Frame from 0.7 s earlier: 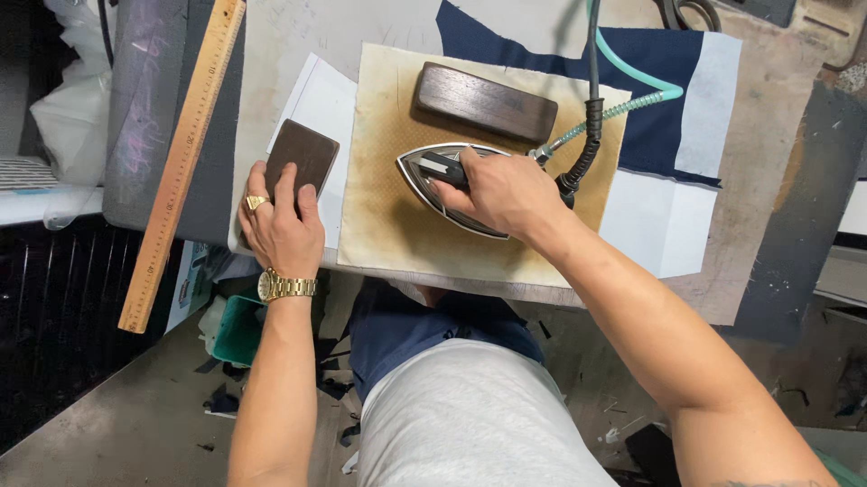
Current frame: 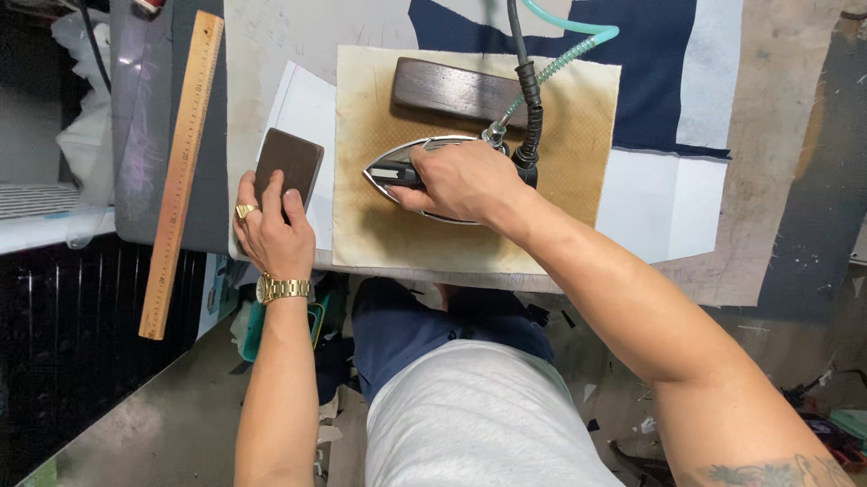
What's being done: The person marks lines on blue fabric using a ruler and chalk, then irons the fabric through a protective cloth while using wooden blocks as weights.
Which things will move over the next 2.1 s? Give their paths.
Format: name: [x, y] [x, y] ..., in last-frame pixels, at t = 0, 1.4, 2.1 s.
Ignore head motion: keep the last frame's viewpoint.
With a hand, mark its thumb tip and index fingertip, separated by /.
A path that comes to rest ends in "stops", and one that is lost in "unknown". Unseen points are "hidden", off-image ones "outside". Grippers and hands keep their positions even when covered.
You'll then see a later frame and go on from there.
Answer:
left hand: [291, 192]/[281, 172] outside outside
right hand: [396, 193]/[431, 176] outside outside

